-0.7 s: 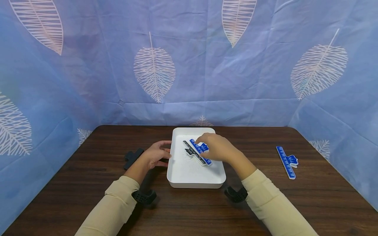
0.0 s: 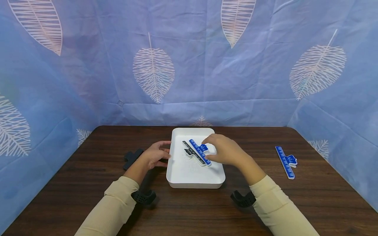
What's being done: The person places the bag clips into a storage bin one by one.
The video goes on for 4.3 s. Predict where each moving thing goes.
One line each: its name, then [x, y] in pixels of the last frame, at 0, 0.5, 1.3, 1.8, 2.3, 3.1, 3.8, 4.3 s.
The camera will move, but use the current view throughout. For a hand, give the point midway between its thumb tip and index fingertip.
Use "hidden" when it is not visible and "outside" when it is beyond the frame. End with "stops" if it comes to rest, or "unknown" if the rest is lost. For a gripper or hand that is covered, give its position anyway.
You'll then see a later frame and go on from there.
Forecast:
right hand: [208, 151] [215, 151] [226, 149] [234, 149] [244, 148] [259, 149] [270, 151] [277, 152]

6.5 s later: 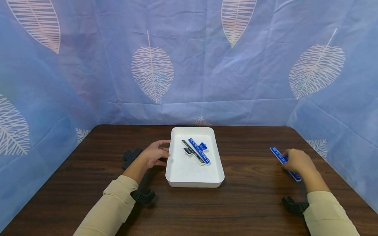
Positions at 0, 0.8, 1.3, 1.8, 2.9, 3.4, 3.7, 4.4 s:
blue bag clip: [284, 162] [282, 162] [278, 161] [274, 160] [262, 158] [256, 156] [252, 155] [240, 147]
right hand: [289, 161] [287, 162] [283, 160] [277, 158] [264, 157] [256, 154] [253, 152] [242, 146]

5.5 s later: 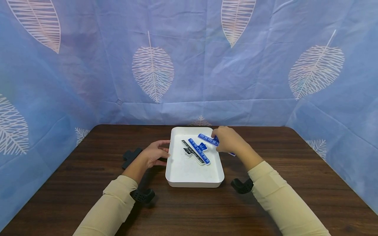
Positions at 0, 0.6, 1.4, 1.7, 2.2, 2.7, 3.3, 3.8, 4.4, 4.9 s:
blue bag clip: [216, 143] [209, 142] [200, 144] [198, 144] [196, 145] [195, 149] stops
right hand: [219, 143] [212, 143] [204, 145] [202, 145] [201, 145] [201, 144] [203, 148] [203, 153] [206, 156] [220, 152]

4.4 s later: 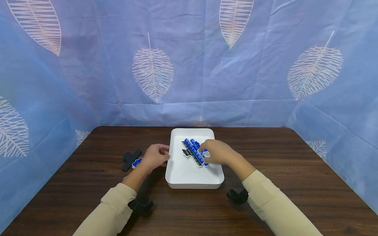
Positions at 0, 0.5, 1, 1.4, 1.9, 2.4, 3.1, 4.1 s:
left hand: [175, 152] [175, 152] [173, 153] [171, 155] [167, 158] [160, 160] [149, 163] [149, 169]
right hand: [206, 157] [219, 152] [229, 152] [229, 151] [225, 150] [221, 150] stops

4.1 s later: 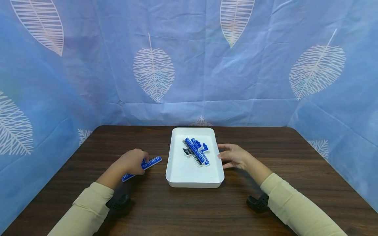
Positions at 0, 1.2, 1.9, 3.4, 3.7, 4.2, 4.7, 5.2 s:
blue bag clip: [144, 167] [148, 158] [158, 151] [177, 140] [181, 139] [187, 138] stops
left hand: [150, 168] [156, 159] [166, 154] [186, 144] [189, 143] [194, 142] stops

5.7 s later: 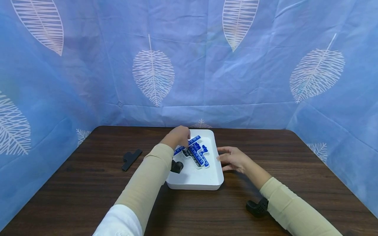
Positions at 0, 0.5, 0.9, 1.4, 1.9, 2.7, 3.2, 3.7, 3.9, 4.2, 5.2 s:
blue bag clip: [187, 145] [180, 148] [179, 150] [179, 153] [181, 149] stops
left hand: [192, 143] [190, 142] [190, 142] [194, 148] [197, 149] [190, 153] [178, 153] [166, 153] [161, 152] [151, 150] [138, 156]

